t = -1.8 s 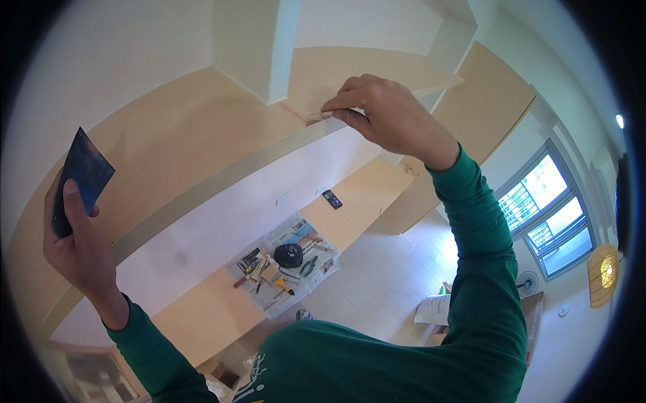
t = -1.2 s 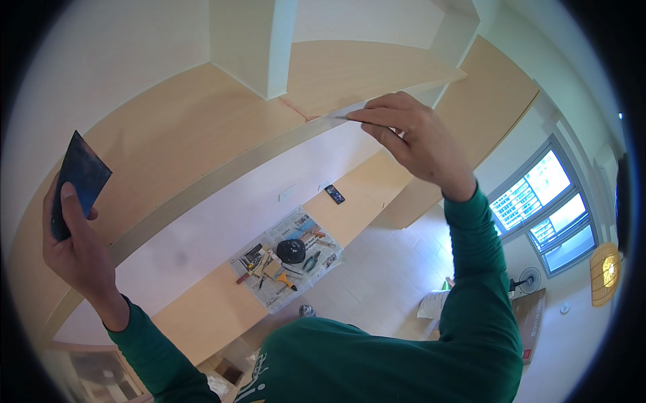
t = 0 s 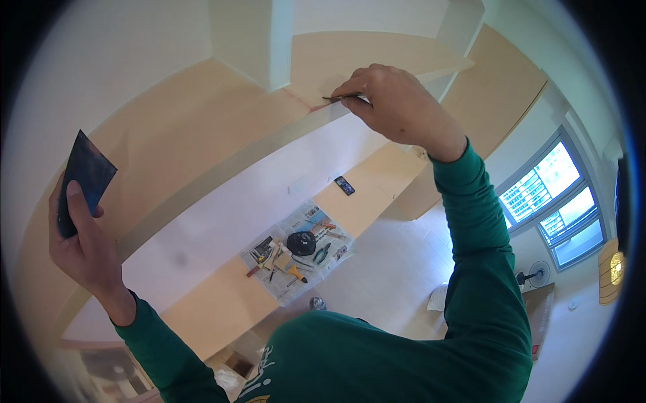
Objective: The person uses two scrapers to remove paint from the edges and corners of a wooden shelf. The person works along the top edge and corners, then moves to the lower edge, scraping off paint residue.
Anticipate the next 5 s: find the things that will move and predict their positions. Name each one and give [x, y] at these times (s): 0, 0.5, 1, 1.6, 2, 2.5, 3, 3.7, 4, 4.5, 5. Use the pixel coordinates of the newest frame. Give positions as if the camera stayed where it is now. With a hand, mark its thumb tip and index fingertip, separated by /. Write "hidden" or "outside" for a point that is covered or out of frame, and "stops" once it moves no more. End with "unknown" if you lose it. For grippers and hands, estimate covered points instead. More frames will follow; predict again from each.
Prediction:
wide dark triangular scraper: [87, 177] [90, 173] [90, 171] [88, 176] [87, 178] [84, 181] [84, 180] [229, 230] [155, 240] [92, 177] [95, 178]
narrow black scraper: [345, 97] [343, 89] [332, 91] [362, 97] [365, 100] [376, 105] [363, 88] [297, 241] [342, 150] [327, 106] [315, 101]
left hand: [71, 185]/[74, 170] [75, 182]/[75, 168] [74, 180]/[75, 165] [73, 183]/[76, 169] [71, 185]/[73, 172] [69, 188]/[71, 178] [71, 188]/[71, 179] [182, 217]/[203, 198] [110, 235]/[120, 198] [77, 188]/[80, 170] [79, 186]/[81, 169]
right hand: [351, 99]/[342, 96] [343, 96]/[332, 94] [333, 102]/[323, 101] [373, 113]/[360, 98] [376, 119]/[365, 104] [385, 115]/[376, 101] [366, 91]/[357, 90] [340, 237]/[304, 233] [363, 167]/[340, 148] [333, 106]/[324, 104] [313, 89]/[328, 94]

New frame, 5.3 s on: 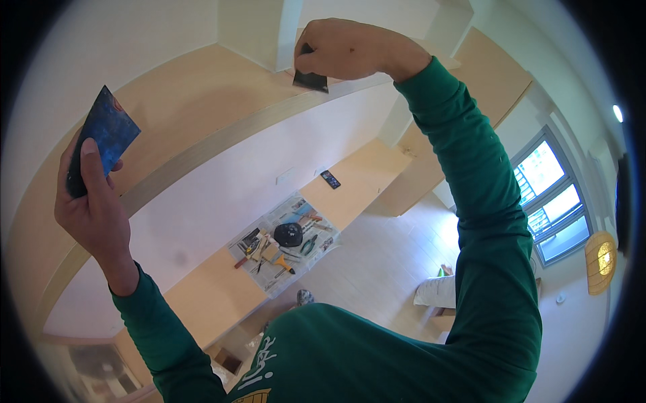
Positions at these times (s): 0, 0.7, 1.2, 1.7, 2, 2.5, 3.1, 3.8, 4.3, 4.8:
wide dark triangular scraper: [105, 136] [190, 127] [119, 76] [97, 128] [99, 127] [99, 129] [98, 131] stops
narrow black scraper: [310, 74] [281, 95] [311, 118] [274, 127] [265, 132] [284, 95] [251, 90] [229, 140] [251, 127] [228, 106]
left hand: [88, 141]/[91, 128] [168, 113]/[186, 108] [102, 73]/[110, 69] [84, 128]/[85, 121] [85, 130]/[87, 120] [86, 132]/[87, 120] stops
right hand: [298, 69]/[313, 74] [316, 125]/[291, 100] [317, 129]/[305, 111] [294, 147]/[272, 123] [284, 154]/[261, 127] [295, 107]/[282, 95] [250, 106]/[243, 102] [256, 167]/[226, 144] [279, 144]/[256, 123] [228, 115]/[234, 117]

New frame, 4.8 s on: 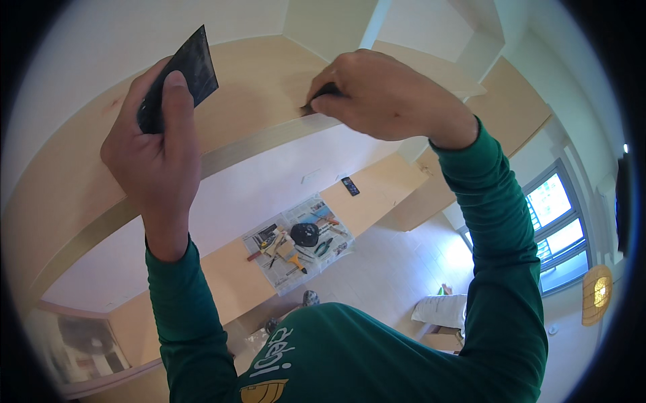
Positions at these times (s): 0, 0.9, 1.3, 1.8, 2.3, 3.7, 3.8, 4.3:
wide dark triangular scraper: [186, 78] [69, 156] [69, 157] [69, 156] [68, 157] [69, 159] stops
narrow black scraper: [323, 95] [299, 130] [283, 143] [291, 129] [287, 108] [225, 180] [216, 180] [193, 191]
left hand: [175, 75]/[171, 65] [58, 160]/[55, 147] [58, 160]/[56, 147] [60, 159]/[58, 146] [58, 163]/[57, 148] stops
right hand: [326, 103]/[323, 106] [314, 164]/[297, 133] [301, 179]/[276, 148] [312, 159]/[295, 127] [283, 117]/[296, 119] [245, 208]/[206, 183] [239, 208]/[202, 179] [219, 226]/[178, 197]

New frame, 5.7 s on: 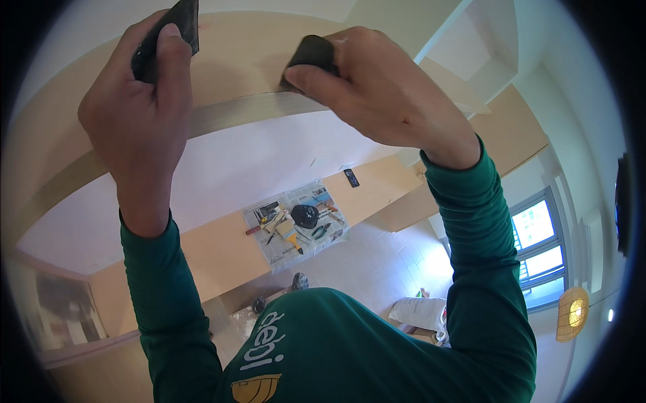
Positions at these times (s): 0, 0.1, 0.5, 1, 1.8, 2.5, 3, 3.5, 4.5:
wide dark triangular scraper: [172, 33] [171, 32] [166, 37] [317, 215] [242, 274] [219, 264] [222, 264] [187, 274] [62, 65]
narrow black scraper: [308, 62] [296, 66] [443, 116] [370, 199] [278, 112] [343, 115] [356, 110] [275, 183] [301, 112]
left hand: [175, 31]/[171, 20] [171, 29]/[166, 19] [145, 46]/[148, 37] [294, 208]/[306, 190] [222, 283]/[222, 252] [195, 269]/[206, 249] [199, 267]/[209, 249] [192, 293]/[181, 267] [51, 81]/[63, 52]
right hand: [293, 76]/[314, 79] [294, 73]/[312, 76] [439, 121]/[427, 104] [379, 210]/[373, 197] [286, 114]/[282, 101] [353, 122]/[343, 120] [358, 112]/[346, 107] [275, 189]/[261, 197] [301, 145]/[302, 100]

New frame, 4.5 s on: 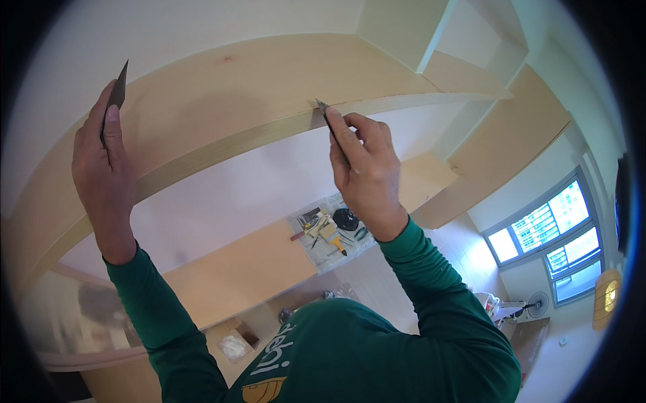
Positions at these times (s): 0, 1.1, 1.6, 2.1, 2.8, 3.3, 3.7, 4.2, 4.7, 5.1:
wide dark triangular scraper: [116, 98] [119, 101] [119, 101] [119, 102] [120, 102] [119, 103] [121, 102] [124, 103] [119, 103] [212, 185]
narrow black scraper: [331, 123] [310, 136] [309, 139] [286, 165] [354, 92] [260, 95] [301, 110] [330, 111] [320, 77] [347, 177]
left hand: [109, 111]/[113, 87] [112, 112]/[114, 87] [113, 112]/[114, 87] [111, 114]/[114, 89] [113, 114]/[116, 90] [114, 115]/[116, 90] [115, 115]/[116, 92] [118, 115]/[119, 93] [118, 117]/[119, 95] [164, 184]/[195, 169]
right hand: [335, 150]/[330, 114] [321, 165]/[305, 127] [319, 167]/[303, 130] [299, 180]/[275, 148] [349, 97]/[352, 91] [258, 112]/[291, 106] [308, 124]/[290, 101] [332, 130]/[318, 112] [308, 90]/[318, 85] [356, 205]/[340, 177]

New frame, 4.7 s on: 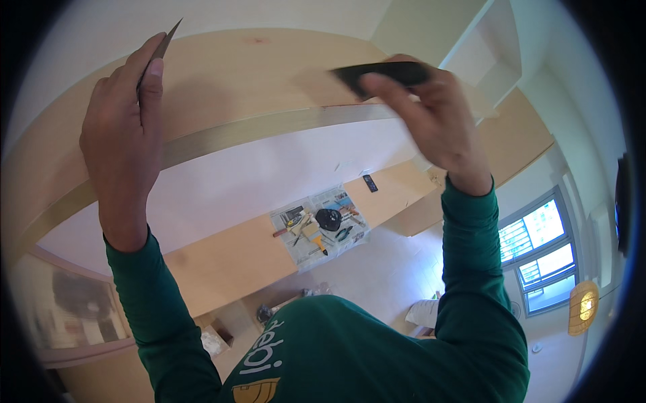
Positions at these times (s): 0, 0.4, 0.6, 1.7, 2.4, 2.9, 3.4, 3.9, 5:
wide dark triangular scraper: [159, 53] [258, 160] [301, 203] [280, 218] [255, 255] [225, 277] [259, 266] [265, 257] [200, 315]
narrow black scraper: [378, 78] [393, 168] [357, 208] [346, 201] [354, 118] [410, 122] [399, 123] [283, 220] [243, 254]
left hand: [155, 68]/[160, 45] [204, 151]/[242, 141] [257, 197]/[291, 185] [250, 218]/[275, 196] [225, 257]/[246, 234] [198, 282]/[213, 259] [232, 273]/[244, 250] [274, 275]/[284, 254] [177, 332]/[175, 300]
right hand: [370, 87]/[370, 84] [396, 193]/[391, 166] [362, 222]/[349, 204] [354, 210]/[343, 194] [348, 119]/[339, 117] [409, 121]/[398, 123] [394, 123]/[379, 125] [301, 220]/[286, 223] [258, 256]/[230, 250]

